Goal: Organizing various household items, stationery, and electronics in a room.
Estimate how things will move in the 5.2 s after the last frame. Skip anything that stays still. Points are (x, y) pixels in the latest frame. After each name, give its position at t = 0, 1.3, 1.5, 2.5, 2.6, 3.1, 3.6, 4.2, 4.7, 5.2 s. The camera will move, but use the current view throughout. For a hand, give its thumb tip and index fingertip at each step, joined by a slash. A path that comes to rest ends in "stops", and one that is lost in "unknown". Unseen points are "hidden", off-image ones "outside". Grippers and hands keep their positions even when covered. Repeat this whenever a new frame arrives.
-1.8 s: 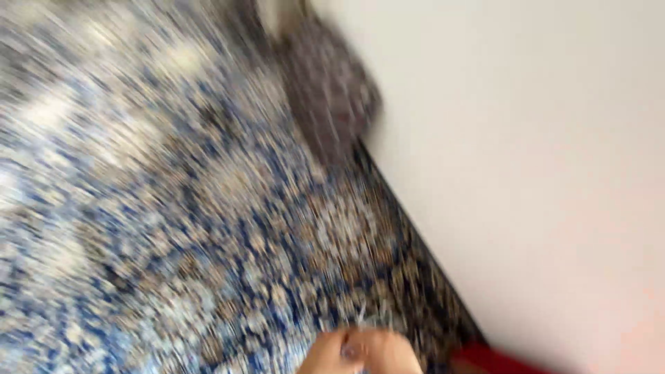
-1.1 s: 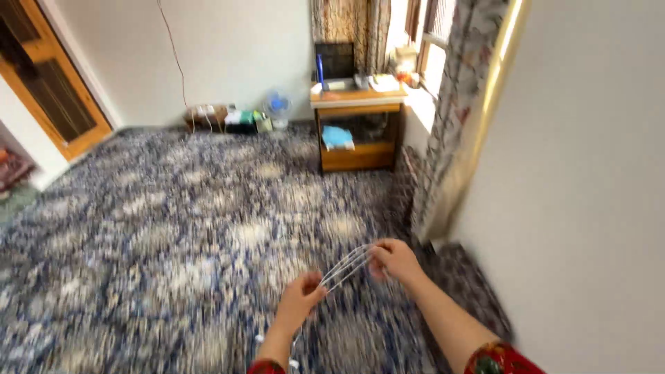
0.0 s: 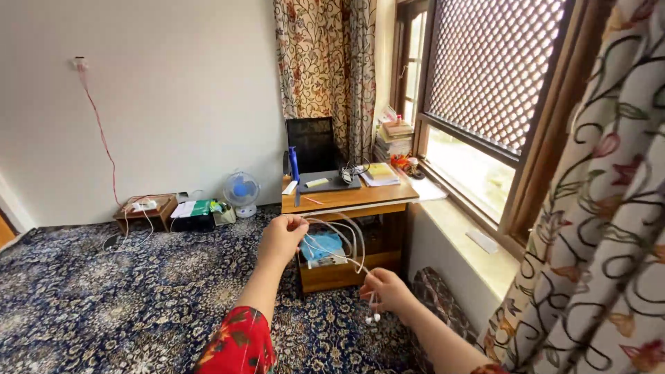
white wired earphones: (338, 244) (337, 150) (335, 153) (360, 165) (364, 168) (363, 169) (366, 160) stops
black laptop charger with cable: (346, 177) (346, 177) (349, 189) (372, 177) (373, 176) (370, 178) (370, 159) stops
small white carton with red mark: (317, 183) (317, 183) (317, 183) (317, 183) (317, 183) (317, 183) (326, 181) (320, 180) (312, 182) (294, 171)
white tube: (290, 187) (290, 187) (290, 187) (290, 187) (290, 187) (290, 187) (290, 187) (298, 186) (298, 196) (285, 169)
left hand: (306, 222)/(305, 224) (341, 171)/(337, 170) (333, 164)/(333, 167) (360, 182)/(362, 184) (363, 185)/(364, 187) (361, 193)/(356, 193) (318, 191)/(317, 192) (295, 194)/(291, 194) (301, 204)/(296, 206) (295, 171)/(294, 176)
right hand: (367, 272)/(364, 282) (340, 161)/(340, 165) (345, 168)/(349, 171) (371, 189)/(371, 175) (373, 189)/(373, 175) (371, 186)/(367, 186) (338, 182)/(334, 183) (327, 186)/(324, 185) (314, 187)/(315, 187) (302, 170)/(303, 174)

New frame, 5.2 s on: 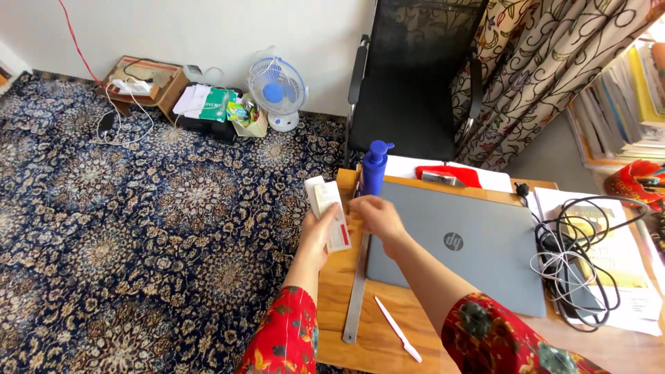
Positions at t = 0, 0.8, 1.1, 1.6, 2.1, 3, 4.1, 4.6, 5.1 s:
small white carton with red mark: (332, 216) (361, 188) (471, 205) outside outside outside outside (655, 105) (654, 115)
white tube: (314, 192) (342, 159) (464, 165) outside outside outside (659, 118) (648, 78) (648, 87)
blue pump bottle: (373, 169) (412, 169) (542, 187) outside outside outside outside outside outside
left hand: (337, 208)/(335, 204) (361, 179)/(366, 177) (468, 190)/(471, 192) outside outside outside/(663, 214) (649, 144)/(631, 142) (627, 107)/(606, 104) (623, 118)/(604, 114)
right hand: (357, 205)/(358, 207) (401, 157)/(427, 147) (536, 156)/(538, 151) outside outside outside (645, 141)/outside (644, 131)/(658, 124) (644, 145)/(662, 133)

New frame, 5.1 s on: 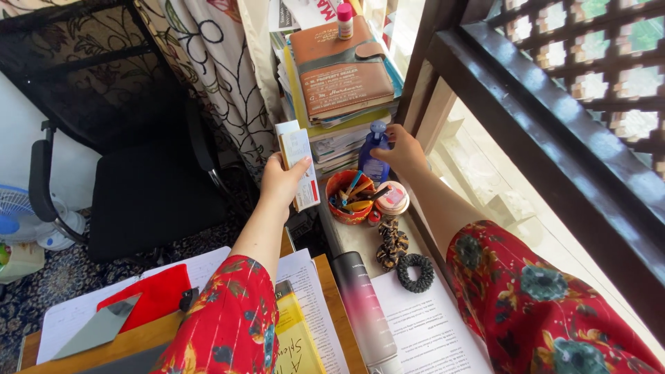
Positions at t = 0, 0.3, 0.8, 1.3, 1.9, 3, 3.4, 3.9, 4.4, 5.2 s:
small white carton with red mark: (301, 169) (308, 197) (321, 213) (356, 218) hidden (451, 202) stops
white tube: (286, 131) (291, 162) (310, 181) hidden hidden (458, 226) (458, 226) (458, 226) (458, 226) hidden
blue pump bottle: (374, 154) (411, 176) stops
leopard-print scrunchie: (391, 243) (391, 243) (412, 243) (394, 249) (436, 263) stops
pink gradient water bottle: (365, 310) (365, 310) (365, 310) (365, 310) (365, 310) (389, 325) (403, 267) (389, 235) (394, 229) (394, 266)
left hand: (307, 158)/(298, 154) (313, 185)/(305, 180) (329, 205)/(320, 198) (362, 212)/(356, 206) (403, 240)/(396, 235) (376, 251)/(378, 251) (421, 308)/(403, 243) (404, 233)/(375, 212) (335, 236)/(317, 221) (246, 303)/(248, 292)
right hand: (374, 156)/(390, 130) (412, 223)/(417, 217) (416, 277)/(419, 258) (395, 237)/(388, 226) (441, 231)/(453, 213) (387, 346)/(399, 317) (419, 245)/(396, 266) (376, 270)/(398, 221) (376, 249)/(409, 211) (363, 324)/(381, 298)

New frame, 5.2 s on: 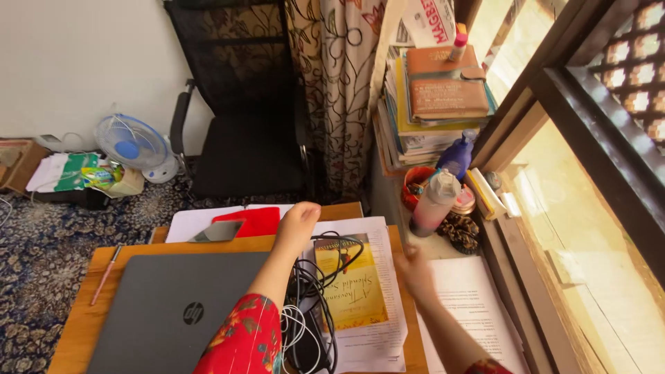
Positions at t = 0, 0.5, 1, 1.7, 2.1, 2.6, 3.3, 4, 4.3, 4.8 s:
pink pen: hidden outside outside outside outside (21, 272) (223, 226) (480, 168) (432, 177) hidden
patterned pencil: (105, 274) (105, 274) (105, 274) (105, 274) (106, 269) (119, 254) (274, 212) (476, 167) (436, 177) hidden
left hand: (321, 211)/(321, 208) (225, 278)/(229, 274) (148, 341)/(151, 340) (110, 370)/(90, 363) (110, 297)/(106, 298) (130, 271)/(126, 272) (270, 228)/(282, 224) (361, 236)/(368, 234) (376, 222)/(380, 214) (397, 194)/(393, 182)
right hand: (394, 255)/(408, 246) (362, 279)/(378, 252) (182, 354)/(181, 347) outside (108, 356)/(121, 354) (115, 254)/(122, 244) (270, 223)/(269, 224) (468, 171)/(470, 177) (431, 178)/(431, 179) (434, 186)/(431, 181)

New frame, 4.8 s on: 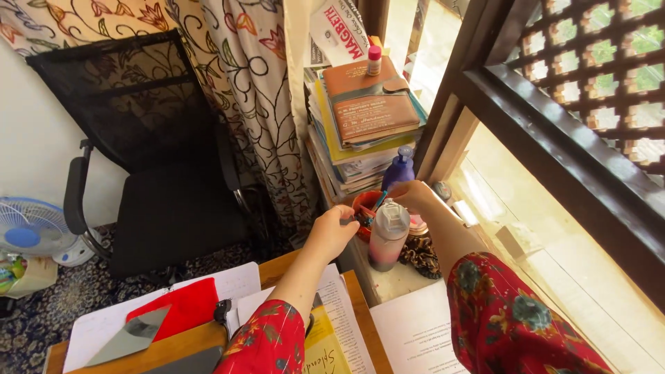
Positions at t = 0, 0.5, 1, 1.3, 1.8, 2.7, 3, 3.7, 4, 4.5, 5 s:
small mirror piece: (133, 335) (133, 335) (133, 335) (133, 335) (133, 335) (111, 318) (161, 286) (232, 314) (245, 258) (236, 269) (283, 313)
red cloth: (178, 306) (178, 306) (178, 306) (178, 306) (178, 306) (178, 306) (178, 306) (178, 306) (178, 306) (214, 290) (170, 154)
left hand: (356, 223)/(349, 210) (276, 241)/(274, 230) outside/(80, 366) outside outside outside (27, 231)/(57, 218) (150, 252)/(165, 253) (221, 273)/(232, 278) (249, 303)/(254, 305) (254, 201)/(260, 192)
right hand: (391, 201)/(388, 196) (392, 180)/(387, 174) (222, 314)/(218, 308) outside/(176, 366) outside (66, 355)/(91, 326) (138, 319)/(161, 312) (215, 319)/(221, 326) (234, 287)/(238, 284) (225, 319)/(236, 317) (301, 363)/(298, 356)

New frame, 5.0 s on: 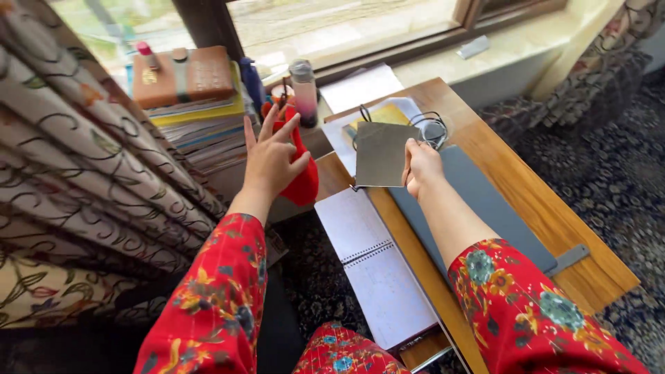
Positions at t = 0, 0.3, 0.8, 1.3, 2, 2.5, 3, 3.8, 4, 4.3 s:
small mirror piece: (384, 155) (355, 148) (267, 131) (238, 124) (253, 6) (248, 11) (240, 5) outside stops
red cloth: (294, 161) (260, 163) (169, 131) (155, 123) (141, 80) (141, 80) (141, 80) (141, 80) (141, 80) hidden
open spiral notebook: (372, 265) (372, 265) (372, 265) (372, 265) (372, 265) (372, 265) (372, 265) (372, 265) (372, 265) (347, 280)
left hand: (309, 157)/(295, 162) (271, 138)/(259, 137) (173, 131)/(168, 125) (181, 143)/(159, 128) (234, 20)/(227, 10) (227, 17)/(223, 13) (232, 25)/(211, 12) (339, 167)/(332, 149) (322, 223)/(321, 218) (335, 279)/(329, 277)
right hand: (411, 139)/(408, 141) (381, 132)/(378, 136) (281, 122)/(279, 123) (249, 128)/(248, 120) (267, 4)/(268, 2) (265, 28)/(273, 14) (267, 26)/(280, 7) (434, 182)/(434, 175) (377, 229)/(374, 227) (368, 245)/(365, 242)

